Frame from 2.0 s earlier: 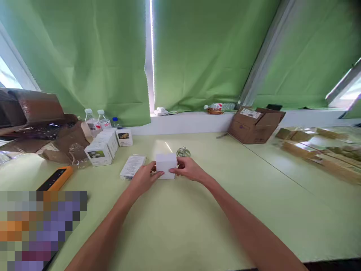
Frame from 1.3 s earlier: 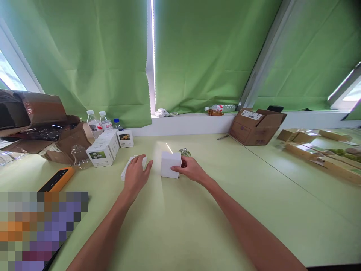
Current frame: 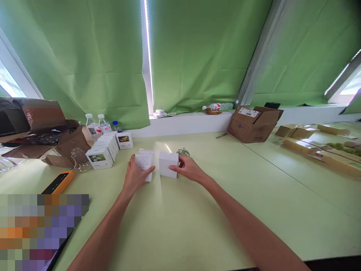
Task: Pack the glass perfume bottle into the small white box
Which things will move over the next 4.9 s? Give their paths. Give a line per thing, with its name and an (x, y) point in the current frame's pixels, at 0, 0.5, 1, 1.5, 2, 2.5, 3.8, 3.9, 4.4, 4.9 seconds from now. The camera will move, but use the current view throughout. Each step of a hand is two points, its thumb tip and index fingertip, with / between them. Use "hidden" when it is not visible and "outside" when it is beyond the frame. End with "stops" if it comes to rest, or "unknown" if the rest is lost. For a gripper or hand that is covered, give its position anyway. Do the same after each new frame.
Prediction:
plain white cardboard insert: (169, 165) (169, 164) (169, 165) (172, 157) (177, 149) (178, 145) (176, 147) (175, 146) (179, 143) (179, 144)
small white printed box: (145, 165) (149, 167) (152, 168) (151, 161) (154, 160) (157, 163) (157, 166) stops
left hand: (152, 166)/(136, 155) (148, 162)/(138, 151) (149, 164)/(148, 149) (150, 165)/(146, 155) (154, 166)/(147, 157) (156, 167)/(151, 154) (146, 160)/(149, 155) (147, 160)/(149, 156) (148, 161)/(151, 156) (155, 163)/(151, 155)
right hand: (171, 168)/(172, 164) (172, 167)/(171, 162) (172, 167)/(171, 163) (174, 161)/(175, 157) (179, 154)/(180, 149) (182, 152)/(183, 146) (179, 152)/(180, 148) (179, 152)/(180, 148) (182, 149)/(184, 146) (182, 148)/(184, 146)

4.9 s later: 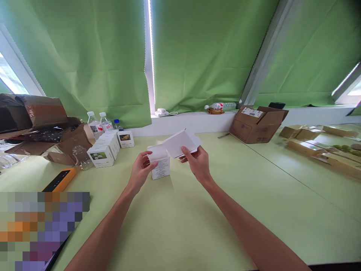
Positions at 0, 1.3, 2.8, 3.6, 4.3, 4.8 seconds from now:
plain white cardboard insert: (181, 144) (173, 149) (172, 150) (171, 150) (169, 150) (168, 151)
small white printed box: (160, 165) (165, 169) (167, 171) stops
left hand: (156, 162)/(153, 154) (161, 166)/(156, 150) (157, 162)/(159, 160) (157, 162)/(160, 161) (159, 163)/(161, 161) (158, 161)/(160, 155)
right hand: (184, 148)/(185, 146) (178, 153)/(179, 146) (178, 154)/(180, 144) (176, 155)/(177, 143) (174, 157)/(175, 144) (175, 157)/(174, 147)

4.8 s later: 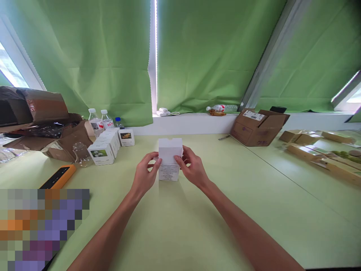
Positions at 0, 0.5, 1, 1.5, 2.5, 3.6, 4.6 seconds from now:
left hand: (160, 160)/(162, 155) (159, 159)/(161, 154) (160, 160)/(161, 153) (160, 160)/(161, 153) (161, 162)/(158, 147) (161, 162)/(161, 152) (161, 162)/(163, 156)
right hand: (177, 157)/(176, 147) (177, 158)/(175, 150) (177, 158)/(175, 150) (177, 158)/(174, 150) (179, 158)/(178, 145) (180, 156)/(177, 153) (181, 157)/(180, 156)

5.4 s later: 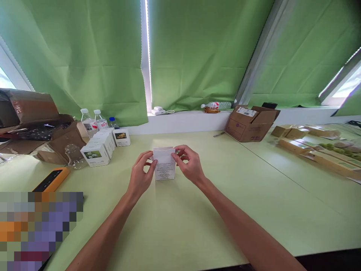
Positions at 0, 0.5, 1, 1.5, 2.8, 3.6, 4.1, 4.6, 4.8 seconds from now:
left hand: (156, 162)/(159, 155) (156, 161)/(158, 157) (156, 161)/(159, 156) (156, 162)/(159, 162) (154, 163)/(159, 164) (157, 164)/(158, 155) stops
right hand: (174, 155)/(174, 154) (174, 155)/(170, 150) (174, 156)/(171, 154) (172, 157)/(169, 157) (170, 163)/(166, 160) (169, 165)/(167, 153) (169, 166)/(169, 154) (167, 166)/(166, 153) (167, 166)/(166, 154)

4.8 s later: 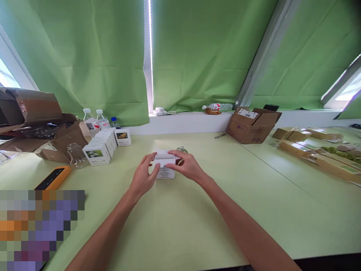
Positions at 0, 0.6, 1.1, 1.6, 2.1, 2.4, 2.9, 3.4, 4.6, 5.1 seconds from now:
small white printed box: (165, 166) (165, 163) (157, 162) (155, 164) (149, 158) stops
round glass perfume bottle: (182, 152) (182, 152) (182, 152) (182, 152) (182, 154) (178, 155) (170, 158) stops
small dark-topped metal cap: hidden hidden hidden hidden hidden hidden (181, 152) (181, 152) (182, 160) (182, 162)
left hand: (158, 165)/(159, 155) (163, 169)/(162, 163) (153, 163)/(152, 158) (150, 163)/(145, 157) (149, 170)/(153, 163) (153, 168)/(157, 160) (164, 175)/(165, 163) (167, 177)/(169, 167) (165, 173)/(168, 170) (166, 174)/(169, 174)
right hand: (168, 166)/(167, 154) (172, 160)/(169, 149) (181, 151)/(178, 146) (188, 151)/(187, 147) (186, 156)/(185, 151) (183, 158)/(181, 152) (183, 161)/(173, 154) (185, 159)/(182, 148) (182, 163)/(177, 160) (182, 166)/(176, 164)

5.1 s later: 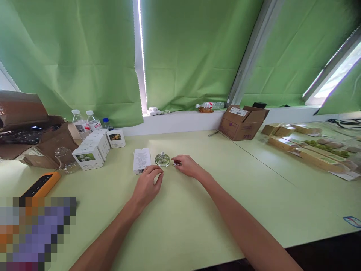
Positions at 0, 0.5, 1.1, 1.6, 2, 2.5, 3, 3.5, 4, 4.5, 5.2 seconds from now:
round glass perfume bottle: (162, 160) (162, 160) (162, 160) (162, 160) (162, 160) (163, 160) (162, 164) (162, 166) (163, 167) stops
small spray pump: hidden hidden hidden (176, 165) (176, 165) (176, 165) (176, 165) (176, 165) (176, 165) (177, 164) (168, 159)
left hand: (162, 175)/(165, 174) (162, 176)/(165, 175) (161, 176)/(164, 176) (161, 176)/(164, 176) (162, 176)/(164, 176) (159, 174)/(161, 169) (158, 174)/(157, 162) (157, 173)/(157, 164) (160, 173)/(159, 165) stops
right hand: (178, 166)/(172, 164) (179, 166)/(173, 166) (178, 164)/(172, 158) (183, 161)/(177, 158) (177, 158)/(173, 153) (167, 161)/(166, 157) (169, 166)/(164, 160) (177, 157)/(174, 160) (178, 165)/(173, 163) (179, 166)/(175, 168) (169, 160)/(168, 160)

